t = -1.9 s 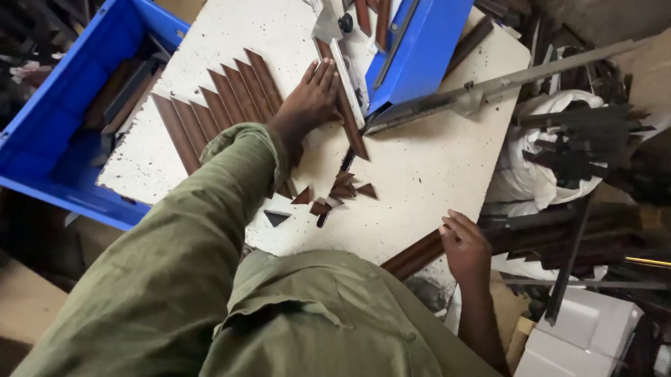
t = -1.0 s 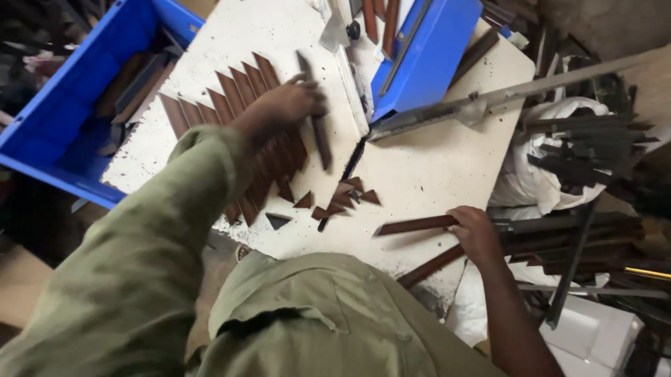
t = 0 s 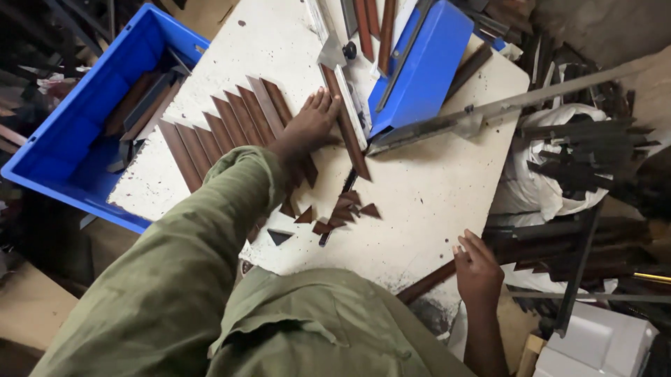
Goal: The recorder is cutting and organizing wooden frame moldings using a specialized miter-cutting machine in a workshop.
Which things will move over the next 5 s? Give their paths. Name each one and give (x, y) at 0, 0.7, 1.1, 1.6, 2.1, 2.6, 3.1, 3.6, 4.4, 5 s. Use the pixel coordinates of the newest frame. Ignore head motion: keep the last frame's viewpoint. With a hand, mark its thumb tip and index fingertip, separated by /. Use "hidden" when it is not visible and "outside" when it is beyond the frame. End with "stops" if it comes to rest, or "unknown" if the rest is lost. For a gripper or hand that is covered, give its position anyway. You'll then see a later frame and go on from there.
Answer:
short brown molding piece: (345, 123) (345, 114) (320, 136) (293, 168) (288, 166) stops
short brown molding piece: (432, 281) (432, 281) (433, 272) (371, 187) (333, 129) (334, 115) (330, 114) (288, 147) (275, 141) (277, 138)
pile of triangular offcuts: (341, 210) (341, 210) (341, 210) (341, 210) (341, 210) (341, 210) (341, 210) (341, 210) (313, 234) (326, 217)
left hand: (338, 143)/(337, 98) (341, 130)/(334, 107) (324, 111)/(343, 111) (297, 164)/(310, 153) (322, 132)/(330, 106) (332, 127)/(331, 91) (331, 132)/(330, 86) (277, 142)/(295, 140) (291, 181)/(299, 162) (293, 180)/(301, 161)
right hand: (456, 248)/(462, 239) (457, 253)/(455, 235) (467, 259)/(455, 244) (396, 217)/(401, 199) (427, 243)/(429, 232) (447, 247)/(450, 237) (442, 245)/(445, 233) (412, 265)/(412, 254) (307, 227)/(304, 220) (305, 227)/(294, 214)

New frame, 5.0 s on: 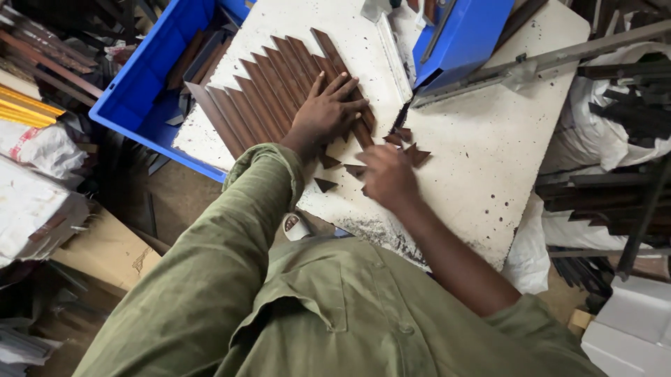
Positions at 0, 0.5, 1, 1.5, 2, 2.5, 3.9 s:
short brown molding piece: (343, 79) (347, 74) (347, 63) (347, 63) (347, 63) (347, 63) hidden
bunch of mitered brown moldings: (267, 105) (267, 105) (267, 105) (267, 105) (267, 105) (267, 105) (188, 29)
pile of triangular offcuts: (393, 157) (405, 150) (442, 180) (562, 247) hidden hidden hidden
left hand: (359, 121)/(367, 102) (363, 115)/(373, 99) (341, 178)/(348, 163) (361, 181)/(375, 175) (478, 237)/(492, 212) (337, 190)/(326, 164) (147, 119)/(120, 103)
right hand: (370, 169)/(359, 156) (400, 189)/(404, 181) (406, 170)/(416, 155) (558, 232)/(579, 231) (512, 229)/(499, 225) (445, 207)/(450, 188) outside/(225, 4)

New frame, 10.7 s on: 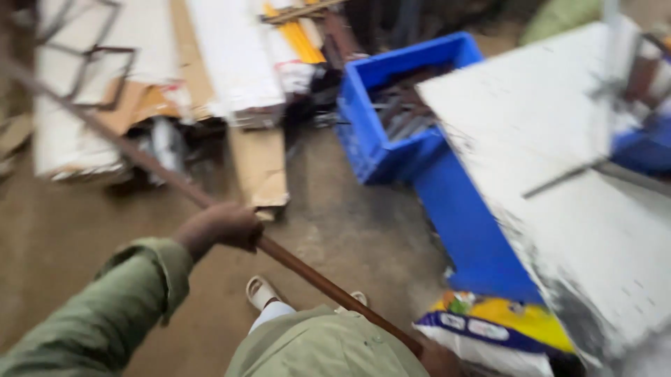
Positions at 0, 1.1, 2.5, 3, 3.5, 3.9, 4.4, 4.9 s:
long brown molding strip: (225, 215) (449, 174) (477, 164) (458, 153) (457, 147) (442, 159) (477, 170) (478, 167)
short brown molding piece: hidden hidden hidden hidden outside (650, 246) stops
left hand: (251, 253)/(249, 240) (329, 125)/(335, 122) (465, 169)/(493, 164) (477, 164)/(494, 164) (473, 164)/(490, 165) (482, 188)/(497, 191) (460, 165)/(478, 163) (475, 164)/(494, 162)
right hand: outside/(403, 368) (570, 230)/(610, 229) (590, 227)/(628, 231) (594, 226)/(638, 228) (609, 228)/(620, 231) (565, 249)/(590, 248) (596, 233)/(622, 227) (596, 230)/(632, 230)

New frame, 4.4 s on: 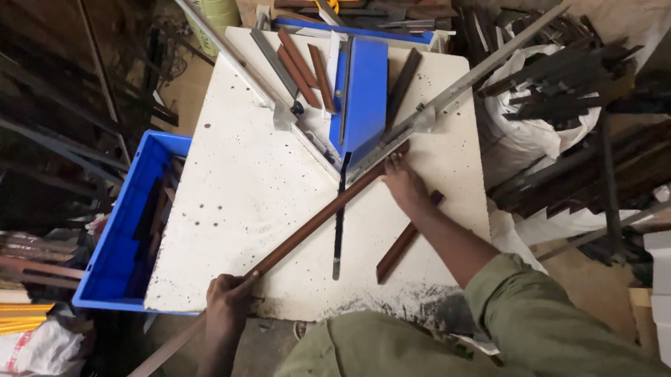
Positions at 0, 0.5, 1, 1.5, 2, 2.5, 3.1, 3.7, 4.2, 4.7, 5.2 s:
long brown molding strip: (267, 262) (264, 259) (242, 269) (204, 301) (263, 293) (270, 258) (239, 269) (202, 305) (243, 297) (266, 257) (250, 262)
short brown molding piece: hidden hidden hidden (393, 216) (408, 260) stops
short brown molding piece: hidden hidden hidden hidden hidden hidden hidden (393, 197) (409, 245) stops
left hand: (249, 289)/(257, 270) (256, 272)/(265, 255) (260, 261)/(267, 247) (261, 266)/(269, 252) (296, 277)/(303, 261) (254, 275)/(259, 267) (260, 264)/(264, 252) (263, 269)/(267, 261) (302, 266)/(307, 256) (250, 276)/(255, 262) (252, 269)/(257, 256)
right hand: (382, 178)/(386, 156) (379, 175)/(391, 149) (380, 170)/(397, 160) (389, 220)/(393, 212) (373, 213)/(366, 195) (382, 177)/(393, 155) (383, 170)/(395, 148) (389, 206)/(387, 193) (362, 224)/(358, 207) (376, 178)/(388, 155) (380, 171)/(391, 148)

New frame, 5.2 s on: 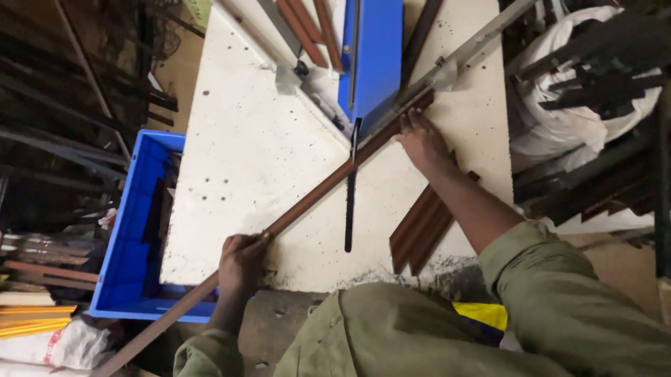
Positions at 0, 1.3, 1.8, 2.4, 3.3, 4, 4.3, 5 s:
long brown molding strip: (262, 239) (205, 299) (256, 253) (270, 235) (200, 284) (268, 248) (277, 237) (241, 252)
short brown molding piece: hidden hidden hidden hidden (404, 144) (425, 204) stops
left hand: (264, 246)/(269, 233) (275, 252)/(278, 242) (271, 260)/(271, 240) (263, 248)/(265, 235) (264, 242)/(268, 230) (274, 254)/(279, 238) (265, 256)/(269, 239) (272, 235)/(275, 226)
right hand: (394, 139)/(406, 114) (408, 200)/(420, 197) (396, 160)/(390, 139) (395, 142)/(398, 115) (392, 154)/(398, 134) (400, 155)/(398, 132) (396, 146)/(408, 120) (396, 140)/(410, 118)

